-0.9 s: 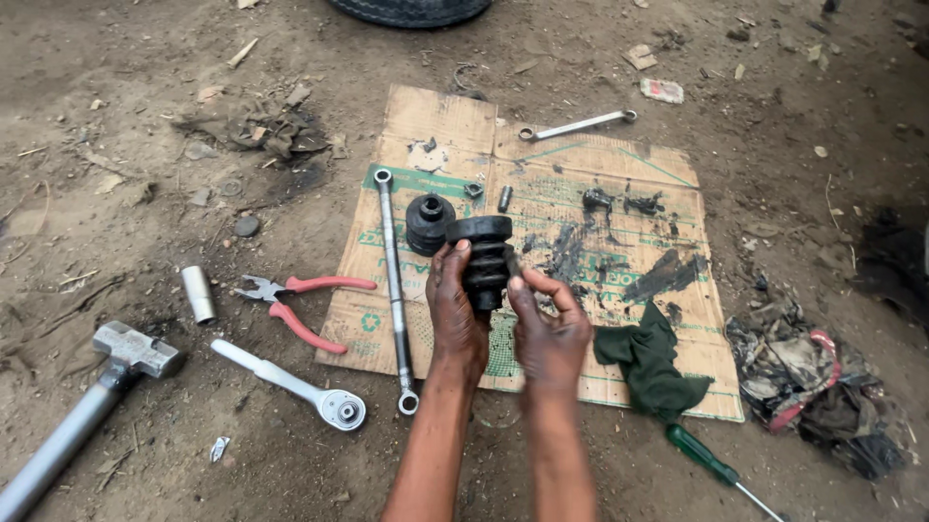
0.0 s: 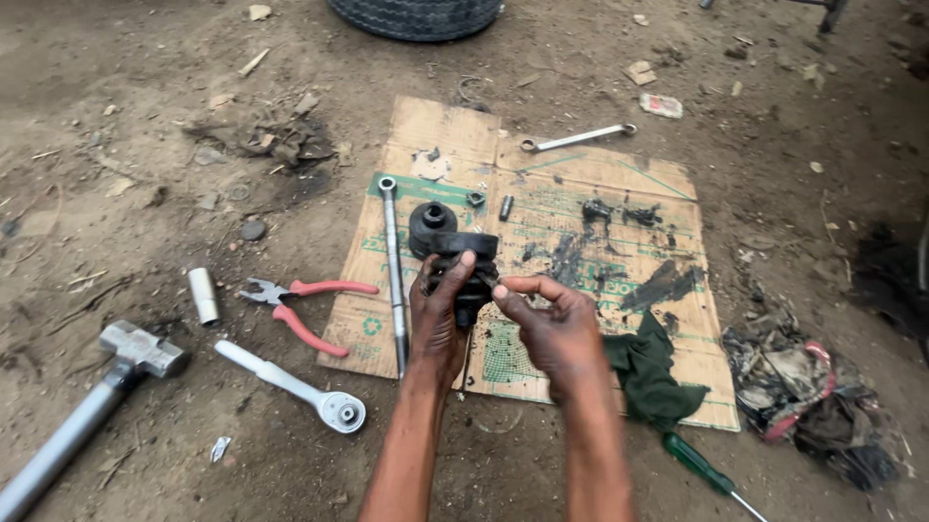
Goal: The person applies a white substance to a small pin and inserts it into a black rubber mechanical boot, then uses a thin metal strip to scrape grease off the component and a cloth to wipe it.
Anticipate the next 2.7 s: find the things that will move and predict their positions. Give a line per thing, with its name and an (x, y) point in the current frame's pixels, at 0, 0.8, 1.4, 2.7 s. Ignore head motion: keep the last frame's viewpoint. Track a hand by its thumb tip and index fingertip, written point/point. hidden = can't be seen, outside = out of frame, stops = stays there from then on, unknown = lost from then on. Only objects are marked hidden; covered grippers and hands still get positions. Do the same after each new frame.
black ribbed rubber boot: (466, 276) (479, 274) (506, 272) (479, 270)
thin metal strip: (491, 281) (508, 270) (532, 283) (519, 276)
left hand: (464, 259)/(461, 247) (461, 256)/(481, 250) (478, 245)/(510, 254) (438, 246)/(482, 243)
right hand: (499, 294)/(502, 285) (502, 283)/(507, 275) (540, 301)/(541, 293) (526, 294)/(522, 283)

